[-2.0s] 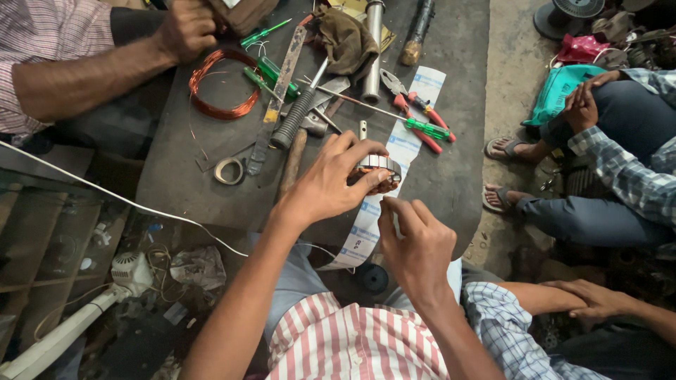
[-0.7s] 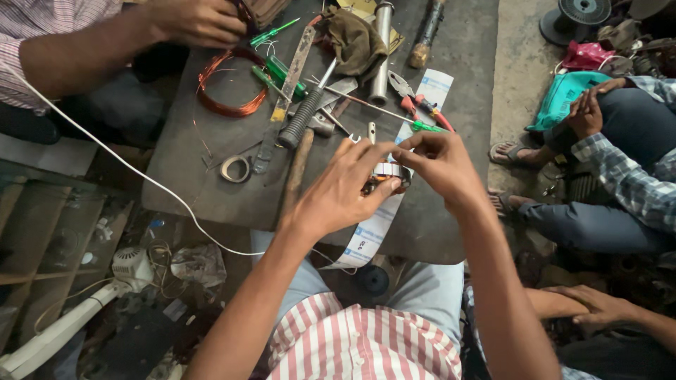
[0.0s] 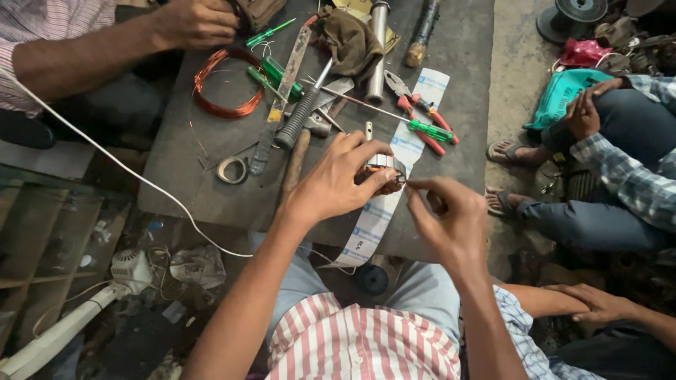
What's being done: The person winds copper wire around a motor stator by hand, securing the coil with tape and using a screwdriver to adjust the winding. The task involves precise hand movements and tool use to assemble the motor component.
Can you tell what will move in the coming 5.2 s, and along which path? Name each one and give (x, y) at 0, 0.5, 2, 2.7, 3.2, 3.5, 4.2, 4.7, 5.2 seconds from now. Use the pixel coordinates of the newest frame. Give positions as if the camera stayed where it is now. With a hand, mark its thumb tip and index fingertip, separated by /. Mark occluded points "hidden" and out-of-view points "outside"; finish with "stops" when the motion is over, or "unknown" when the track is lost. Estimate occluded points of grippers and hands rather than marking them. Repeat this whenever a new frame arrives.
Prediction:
left hand: (391, 176)/(387, 153) (378, 181)/(391, 144) (385, 190)/(392, 159) (391, 187)/(391, 155) (391, 191)/(390, 153) (392, 190)/(387, 148) (387, 184)/(386, 155) (387, 197)/(388, 149) (395, 190)/(388, 158)
right hand: (413, 196)/(415, 181) (390, 210)/(388, 194) (403, 224)/(402, 209) (392, 205)/(386, 190) (402, 152)/(402, 142) (395, 152)/(398, 150) (417, 204)/(421, 196) (388, 216)/(390, 204) (395, 160)/(395, 151)

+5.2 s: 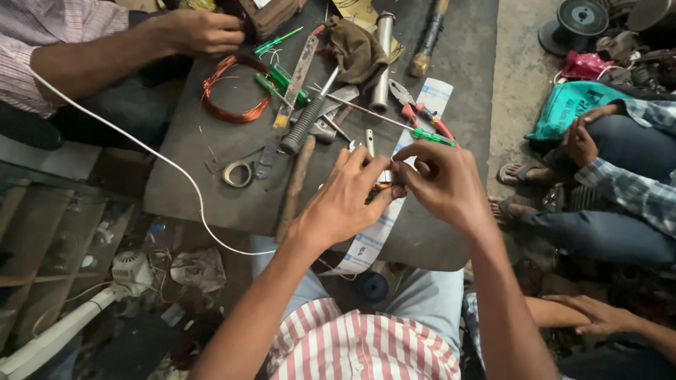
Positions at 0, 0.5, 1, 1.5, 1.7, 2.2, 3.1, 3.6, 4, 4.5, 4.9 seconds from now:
left hand: (398, 194)/(391, 162) (394, 189)/(392, 158) (390, 183)/(385, 158) (381, 184)/(385, 147) (379, 189)/(383, 147) (388, 189)/(380, 160) (386, 171)/(386, 148) (380, 195)/(387, 152) (398, 193)/(386, 158) (392, 189)/(389, 157) (389, 186)/(386, 162)
right hand: (399, 164)/(399, 155) (398, 159)/(397, 163) (414, 188)/(418, 181) (395, 204)/(396, 196) (394, 204)/(386, 191) (393, 162)/(391, 155) (400, 202)/(399, 190) (386, 209)/(378, 196) (399, 165)/(396, 154) (394, 160)/(398, 161) (415, 185)/(418, 184)

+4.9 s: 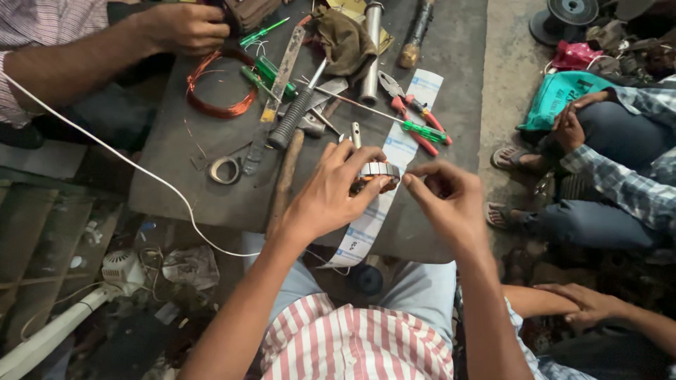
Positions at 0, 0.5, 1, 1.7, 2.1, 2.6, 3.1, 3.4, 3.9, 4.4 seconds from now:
left hand: (384, 183)/(380, 158) (385, 184)/(382, 156) (380, 182)/(380, 154) (385, 184)/(382, 157) (388, 185)/(381, 157) (379, 197)/(386, 153) (391, 187)/(383, 160) stops
right hand: (409, 182)/(412, 180) (392, 197)/(397, 189) (398, 196)/(405, 187) (413, 189)/(421, 187) (390, 203)/(397, 199) (389, 212)/(383, 194) (399, 168)/(397, 155) (393, 156)/(397, 151) (422, 175)/(428, 176) (399, 209)/(404, 203)

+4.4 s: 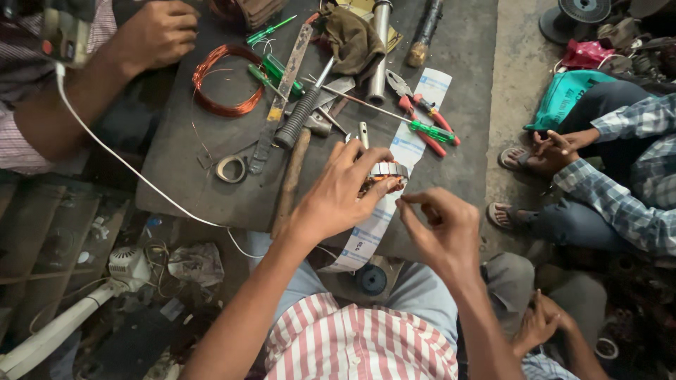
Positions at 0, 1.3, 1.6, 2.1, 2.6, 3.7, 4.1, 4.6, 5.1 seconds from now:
right hand: (403, 206)/(407, 199) (402, 155)/(401, 143) (394, 149)/(395, 149) (428, 167)/(434, 168) (405, 204)/(406, 193) (395, 166)/(395, 158) (398, 170)/(399, 168) (421, 181)/(421, 180) (402, 207)/(406, 191)

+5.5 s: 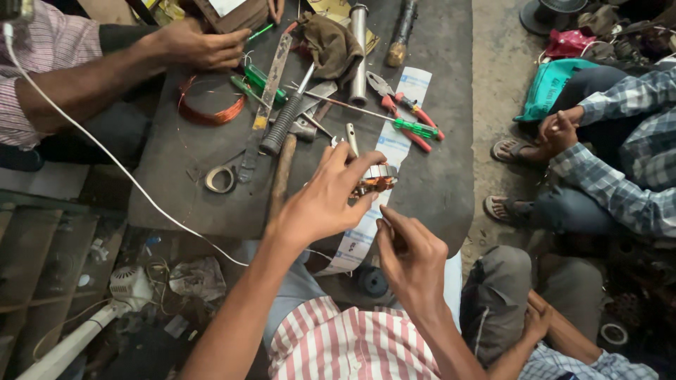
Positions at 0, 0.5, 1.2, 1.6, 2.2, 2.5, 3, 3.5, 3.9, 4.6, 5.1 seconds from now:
left hand: (374, 196)/(381, 155) (382, 186)/(382, 155) (381, 184)/(363, 148) (379, 184)/(375, 159) (378, 185)/(373, 159) (375, 199)/(375, 155) (385, 188)/(377, 159) (383, 186)/(369, 161) (384, 188)/(376, 150) (380, 186)/(377, 161) (373, 200)/(378, 159)
right hand: (380, 226)/(383, 207) (391, 197)/(387, 182) (379, 152)/(385, 150) (398, 158)/(404, 157) (389, 206)/(393, 197) (383, 213)/(384, 202) (402, 185)/(396, 173) (383, 163)/(382, 151) (382, 153)/(384, 152) (409, 211)/(406, 199) (378, 234)/(376, 224)

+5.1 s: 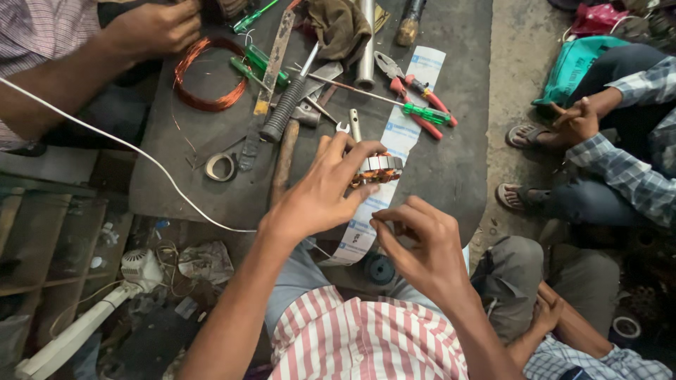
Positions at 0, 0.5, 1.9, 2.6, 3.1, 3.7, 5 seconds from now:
left hand: (376, 191)/(381, 147) (386, 178)/(379, 148) (381, 177)/(380, 142) stops
right hand: (379, 228)/(378, 217) (396, 152)/(390, 141) (391, 200)/(392, 189) (396, 177)/(388, 163) (384, 137)/(386, 132) (417, 170)/(419, 165) (388, 146)/(383, 134)

